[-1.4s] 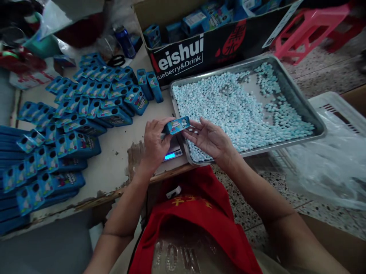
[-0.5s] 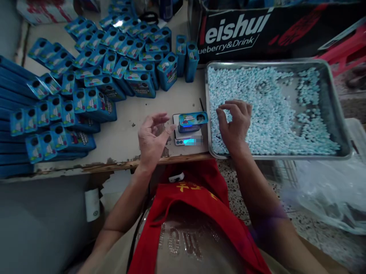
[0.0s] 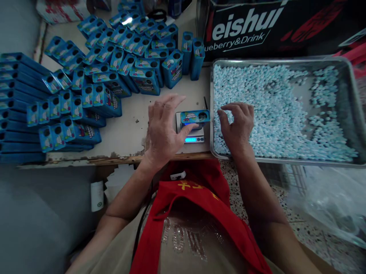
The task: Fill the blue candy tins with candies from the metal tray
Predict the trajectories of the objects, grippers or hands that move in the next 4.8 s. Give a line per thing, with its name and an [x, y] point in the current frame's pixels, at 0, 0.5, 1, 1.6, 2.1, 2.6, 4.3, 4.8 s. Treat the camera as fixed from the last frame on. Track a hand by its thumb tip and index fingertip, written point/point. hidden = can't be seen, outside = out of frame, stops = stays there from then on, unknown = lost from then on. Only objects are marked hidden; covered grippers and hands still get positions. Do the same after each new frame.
blue candy tin: [195, 119] [195, 118] [199, 112] [131, 85] outside [46, 66] [25, 51] [25, 51]
left hand: [196, 124]/[186, 99] [195, 126]/[193, 109] [195, 114]/[208, 106] [136, 91]/[119, 68] [8, 19]/outside [47, 63]/[36, 55] unknown
right hand: [219, 112]/[219, 111] [226, 107]/[224, 104] [215, 107]/[211, 112] [202, 113]/[201, 108] [127, 139]/[120, 142] [101, 132]/[97, 131] [205, 123]/[201, 123] [219, 124]/[221, 109]

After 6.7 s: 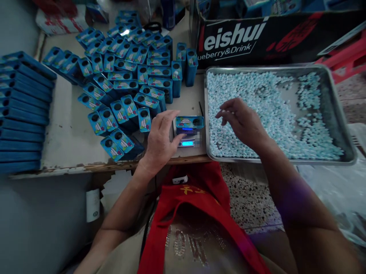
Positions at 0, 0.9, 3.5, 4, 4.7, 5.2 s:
blue candy tin: [144, 119] [144, 119] [191, 123] [188, 122] stops
right hand: [221, 113]/[217, 112] [222, 92]/[217, 93] [194, 122]/[193, 126] [221, 135]/[222, 123] [235, 123]/[234, 121] [210, 112]/[216, 114]

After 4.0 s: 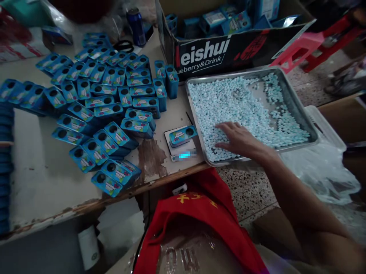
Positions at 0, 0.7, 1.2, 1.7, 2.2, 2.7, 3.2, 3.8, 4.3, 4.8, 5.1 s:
blue candy tin: [183, 136] [183, 136] [183, 136] [183, 136] [183, 136] [183, 136] [184, 135] [201, 126] [205, 123] [183, 127] [179, 136]
handful of pale blue candies: hidden hidden hidden hidden hidden [224, 125] [238, 120] [237, 102] [237, 109] [237, 113] [225, 121]
right hand: [214, 141]/[213, 129] [224, 128]/[223, 126] [204, 126]/[208, 125] [195, 132]/[188, 139] [207, 118]/[201, 112] [217, 126]/[218, 127] [238, 106]/[232, 117] [256, 68]/[229, 91] [243, 69]/[226, 89] [237, 101]/[243, 101] [224, 119]/[223, 117]

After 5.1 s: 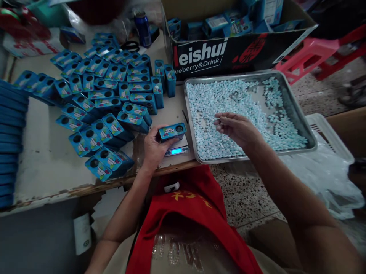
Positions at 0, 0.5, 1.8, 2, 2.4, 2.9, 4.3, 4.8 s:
blue candy tin: [172, 132] [171, 134] [179, 133] [179, 122] [181, 123] [181, 121] outside outside
left hand: [179, 139]/[169, 127] [163, 138]/[154, 127] [176, 138]/[178, 128] [180, 135]/[190, 130] [179, 134]/[190, 130] [177, 129]/[189, 122] outside [22, 81]/outside
right hand: [217, 119]/[217, 117] [208, 137]/[206, 134] [201, 126]/[200, 122] [198, 127]/[195, 124] [191, 131]/[192, 126] [189, 125]/[191, 123] unknown

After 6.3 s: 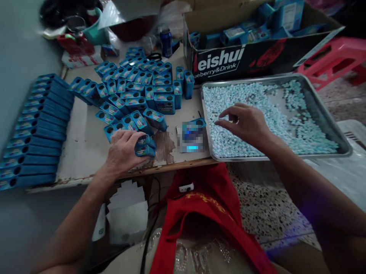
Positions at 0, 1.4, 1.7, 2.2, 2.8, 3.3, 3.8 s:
blue candy tin: [193, 126] [191, 126] [210, 108] [217, 112] [192, 124] stops
left hand: [146, 153]/[145, 136] [192, 136]/[185, 120] [208, 120]/[219, 118] [210, 113]/[214, 107] [189, 129]/[180, 117] [173, 121]/[167, 114] [189, 123]/[182, 111]
right hand: [215, 125]/[216, 118] [249, 96]/[238, 113] [236, 101]/[225, 109] [226, 111]/[225, 110] [231, 129]/[230, 123] [226, 130]/[227, 126] [232, 125]/[233, 123]

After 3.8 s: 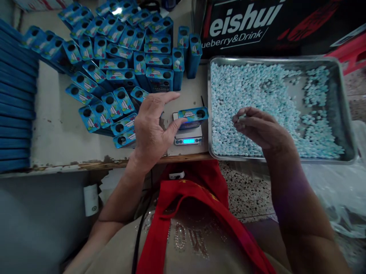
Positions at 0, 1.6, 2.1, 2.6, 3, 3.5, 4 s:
blue candy tin: [193, 116] outside outside outside stops
blue candy tin: [140, 96] [140, 96] [140, 96] [140, 96] [149, 104] [190, 114] [190, 114]
left hand: [188, 116]/[181, 97] outside unknown

